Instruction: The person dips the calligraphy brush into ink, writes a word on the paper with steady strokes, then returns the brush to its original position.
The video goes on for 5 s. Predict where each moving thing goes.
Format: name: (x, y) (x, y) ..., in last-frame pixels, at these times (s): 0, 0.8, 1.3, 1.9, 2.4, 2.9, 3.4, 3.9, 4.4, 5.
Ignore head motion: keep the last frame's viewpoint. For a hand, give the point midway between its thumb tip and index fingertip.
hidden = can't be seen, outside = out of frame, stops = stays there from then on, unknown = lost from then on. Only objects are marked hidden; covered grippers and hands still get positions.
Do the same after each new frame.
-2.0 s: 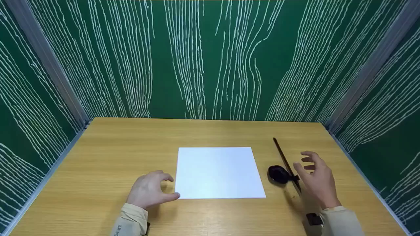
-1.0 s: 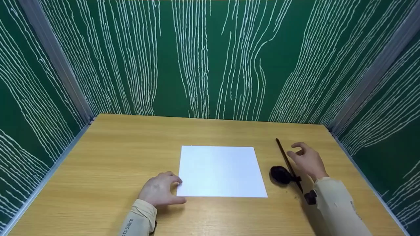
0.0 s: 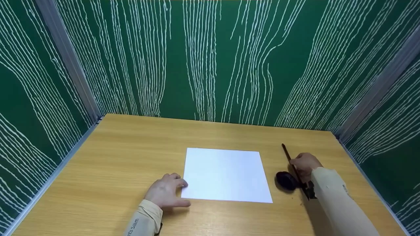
dark calligraphy brush: (295, 170) (294, 167) (302, 157) (311, 149) (309, 153) (310, 154) (310, 154) (309, 154) (315, 154) (320, 155)
right hand: (301, 160) (299, 161) (307, 146) (320, 143) (318, 149) (318, 151) (317, 151) (316, 152) (323, 150) (331, 151)

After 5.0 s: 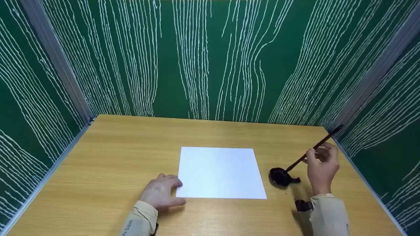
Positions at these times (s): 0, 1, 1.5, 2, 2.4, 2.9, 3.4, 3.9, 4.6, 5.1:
dark calligraphy brush: (312, 150) (304, 141) (276, 136) (252, 134) (236, 134) (221, 134) (210, 137) (204, 136) stops
right hand: (323, 146) (313, 138) (286, 133) (260, 131) (244, 132) (229, 131) (218, 134) (211, 134) (209, 136) (208, 136)

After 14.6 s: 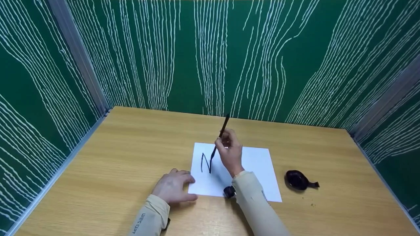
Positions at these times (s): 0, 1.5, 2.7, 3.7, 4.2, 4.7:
right hand: (227, 133) (235, 130) (232, 132) stops

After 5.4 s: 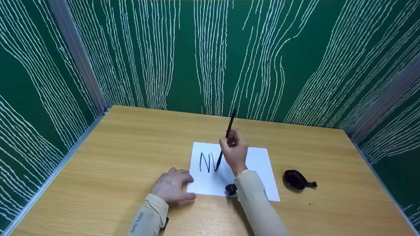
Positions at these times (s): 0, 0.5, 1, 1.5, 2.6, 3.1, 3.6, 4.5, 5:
dark calligraphy brush: (226, 138) (228, 137) (230, 134) (230, 133) (236, 133) (234, 134) (234, 135) (233, 137) (233, 138)
right hand: (233, 133) (235, 133) (237, 131) (237, 130) (243, 129) (242, 131) stops

